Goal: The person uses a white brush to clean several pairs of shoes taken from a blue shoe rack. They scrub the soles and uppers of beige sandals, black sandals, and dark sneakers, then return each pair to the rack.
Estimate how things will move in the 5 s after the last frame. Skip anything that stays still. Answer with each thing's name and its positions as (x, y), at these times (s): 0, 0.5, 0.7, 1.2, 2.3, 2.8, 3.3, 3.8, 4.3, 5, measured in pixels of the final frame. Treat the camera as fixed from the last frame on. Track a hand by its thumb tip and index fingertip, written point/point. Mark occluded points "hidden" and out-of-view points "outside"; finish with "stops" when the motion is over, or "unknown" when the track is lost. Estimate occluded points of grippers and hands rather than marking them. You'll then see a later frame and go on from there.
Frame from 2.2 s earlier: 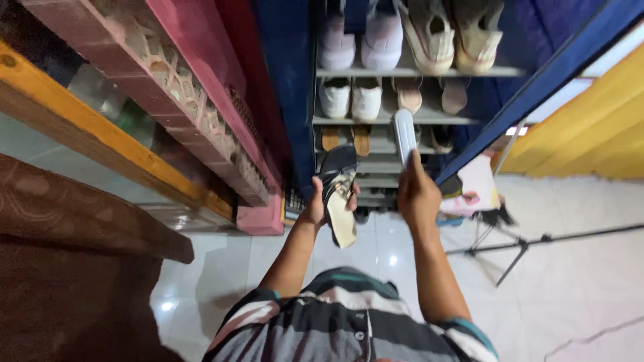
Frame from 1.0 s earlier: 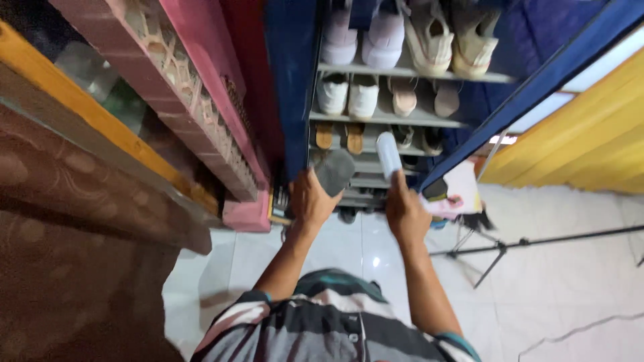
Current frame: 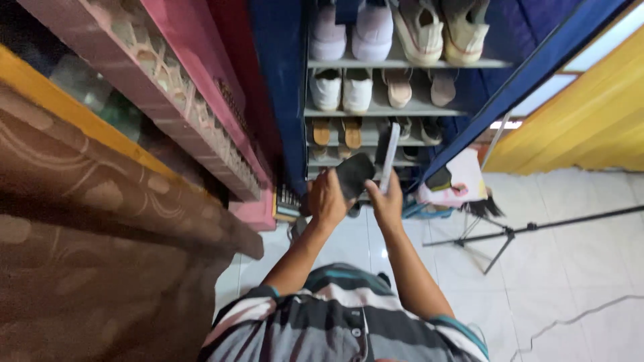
white shoe brush: (388, 156) (406, 138) (369, 152) (368, 173) (352, 195) (349, 185) (352, 180) (354, 183) (378, 186) (419, 186)
black heeled sandal with beige insole: (349, 179) (347, 192) (344, 195) (337, 180) (319, 157) (317, 155) (325, 155) (314, 146) (324, 142) (366, 146)
left hand: (354, 195)/(332, 166) (326, 196)/(356, 198) (327, 191)/(355, 211) (321, 177)/(343, 193) (318, 170)/(328, 165) (315, 169)/(323, 161) (320, 169)/(327, 166) (317, 162)/(323, 154) (334, 155)/(340, 146) (374, 159)/(379, 152)
right hand: (368, 180)/(381, 165) (383, 166)/(385, 171) (366, 178)/(384, 178) (377, 193)/(395, 195) (359, 218)/(371, 219) (354, 208)/(364, 216) (355, 203)/(366, 214) (358, 206)/(366, 215) (386, 209)/(394, 215) (430, 208)/(431, 215)

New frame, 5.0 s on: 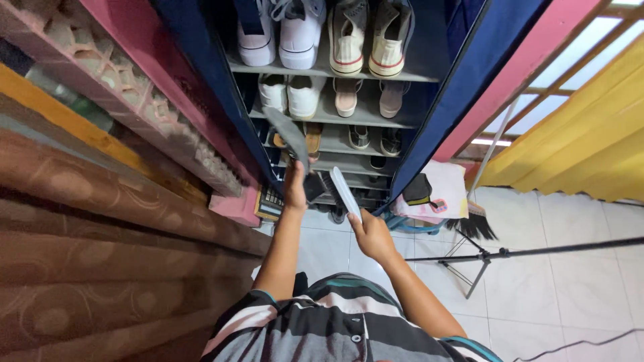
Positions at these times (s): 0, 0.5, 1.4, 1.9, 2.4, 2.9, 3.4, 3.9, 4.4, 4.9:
white shoe brush: (344, 193) (365, 190) (373, 188) (351, 213) (340, 182) (310, 184) (298, 193) (292, 187) (319, 138) (339, 126)
black heeled sandal with beige insole: (297, 151) (327, 159) (338, 160) (300, 160) (281, 166) (284, 159) (261, 158) (284, 160) (300, 178) (305, 168)
left hand: (302, 164)/(312, 158) (326, 174)/(332, 163) (335, 175)/(340, 164) (306, 169)/(305, 158) (277, 170)/(287, 162) (272, 172)/(287, 164) (240, 163)/(281, 172) (255, 169)/(288, 181) (295, 200)/(304, 193) (302, 197)/(308, 185)
right hand: (350, 214)/(356, 222) (371, 213)/(378, 219) (380, 212)/(390, 219) (358, 238)/(376, 237) (343, 207)/(355, 208) (317, 207)/(330, 205) (315, 209)/(333, 200) (309, 201)/(331, 194) (332, 162)/(353, 161) (349, 150)/(368, 153)

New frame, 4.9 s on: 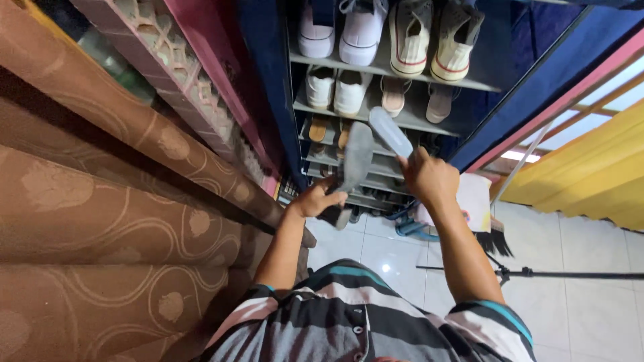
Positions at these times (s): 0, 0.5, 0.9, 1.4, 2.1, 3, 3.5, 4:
white shoe brush: (391, 134) (386, 160) (375, 163) (385, 159) (352, 198) (352, 212) (365, 224) (378, 192)
black heeled sandal with beige insole: (351, 171) (353, 168) (354, 167) (355, 167) (334, 190) (336, 215) (347, 220) (364, 188)
left hand: (345, 199)/(351, 188) (344, 189)/(344, 163) (345, 187)/(345, 164) (345, 188)/(345, 166) (341, 197)/(332, 195) (331, 223)/(333, 223) (344, 231)/(345, 231) (359, 189)/(361, 189)
right hand: (399, 158)/(417, 163) (388, 183)/(403, 189) (383, 188)/(397, 188) (392, 183)/(407, 186) (336, 222)/(344, 213) (339, 229)/(340, 231) (351, 236)/(352, 239) (366, 191)/(366, 194)

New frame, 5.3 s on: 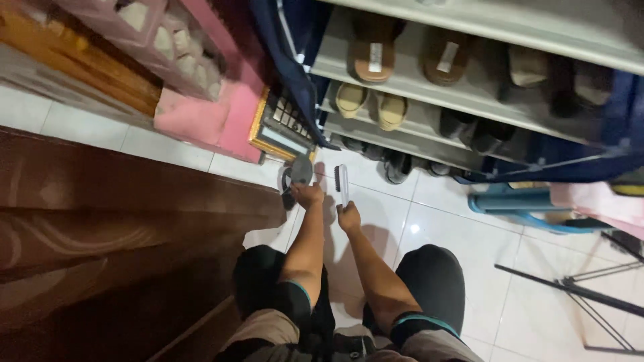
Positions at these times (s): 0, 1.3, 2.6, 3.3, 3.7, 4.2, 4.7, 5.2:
white shoe brush: (342, 186) (342, 203) hidden hidden hidden hidden hidden hidden
black crisscross slide sandal: (297, 178) (324, 198) hidden hidden hidden hidden hidden hidden
left hand: (315, 178)/(294, 179) (344, 203)/(335, 204) unknown
right hand: (338, 201)/(345, 205) (334, 222)/(348, 222) unknown

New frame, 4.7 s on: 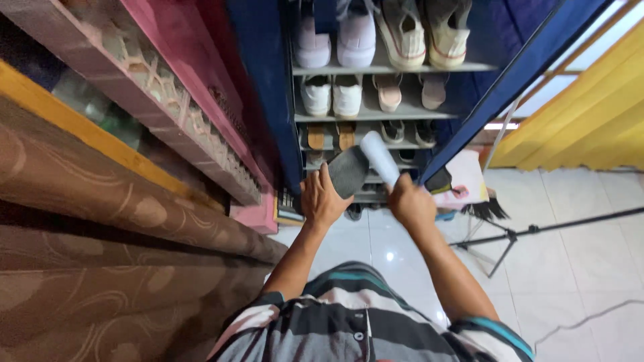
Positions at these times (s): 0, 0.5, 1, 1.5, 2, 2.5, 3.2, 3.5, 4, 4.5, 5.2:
white shoe brush: (380, 159) (365, 166) (373, 170) (399, 175) (443, 159) (418, 185) (422, 174) (440, 153) (386, 195) (387, 190) (378, 179)
black crisscross slide sandal: (342, 176) (336, 189) (338, 186) (359, 177) (373, 185) (385, 190) (383, 205) (369, 200) (358, 176) (364, 177) (349, 168)
left hand: (351, 196)/(325, 164) (345, 205)/(319, 173) (347, 207)/(319, 174) (372, 191)/(341, 165) (388, 190)/(355, 172) (366, 184)/(385, 173) (351, 183)/(379, 182) (338, 180)/(370, 169) (324, 167)/(354, 151) (333, 175)/(352, 155) (322, 170)/(347, 148)
right hand: (379, 196)/(398, 194) (379, 194)/(397, 196) (379, 197)/(397, 200) (408, 199)/(426, 200) (447, 186)/(463, 191) (429, 212)/(443, 205) (445, 190)/(465, 185) (453, 172)/(470, 171) (408, 208)/(423, 201) (389, 205)/(403, 204) (384, 196)/(398, 199)

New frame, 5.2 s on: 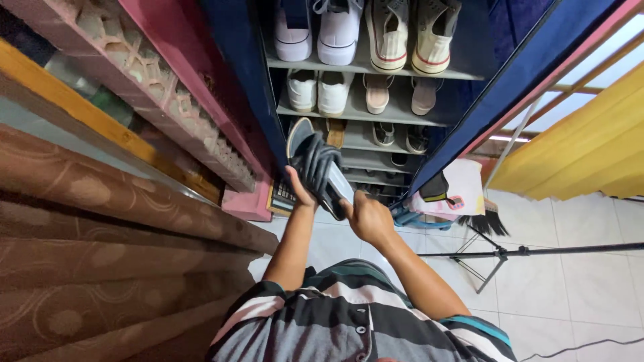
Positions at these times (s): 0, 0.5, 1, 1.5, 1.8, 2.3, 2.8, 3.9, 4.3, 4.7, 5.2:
white shoe brush: (339, 182) (331, 192) (336, 169) (331, 171) (334, 177) (336, 167) (332, 196) (339, 169) (334, 192) (343, 193) (354, 182)
black crisscross slide sandal: (316, 167) (317, 171) (332, 176) (326, 175) (324, 177) (325, 172) (307, 161) (334, 171) (308, 161) (321, 173) (334, 173)
left hand: (288, 166)/(317, 147) (278, 162)/(312, 147) (299, 172)/(330, 157) (301, 175)/(331, 158) (284, 171)/(314, 156) (296, 169)/(316, 152) (285, 159)/(310, 149) (307, 172)/(334, 155) (279, 161)/(315, 154) (287, 164)/(317, 149) (312, 163)/(328, 153)
right hand: (342, 200)/(358, 204) (334, 210)/(350, 212) (338, 198)/(356, 197) (339, 200)/(352, 197) (339, 201)/(356, 200) (338, 192)/(358, 193) (341, 217)/(358, 217) (341, 197)/(355, 199) (342, 215)/(358, 217) (346, 209)/(362, 212) (350, 201)/(367, 204)

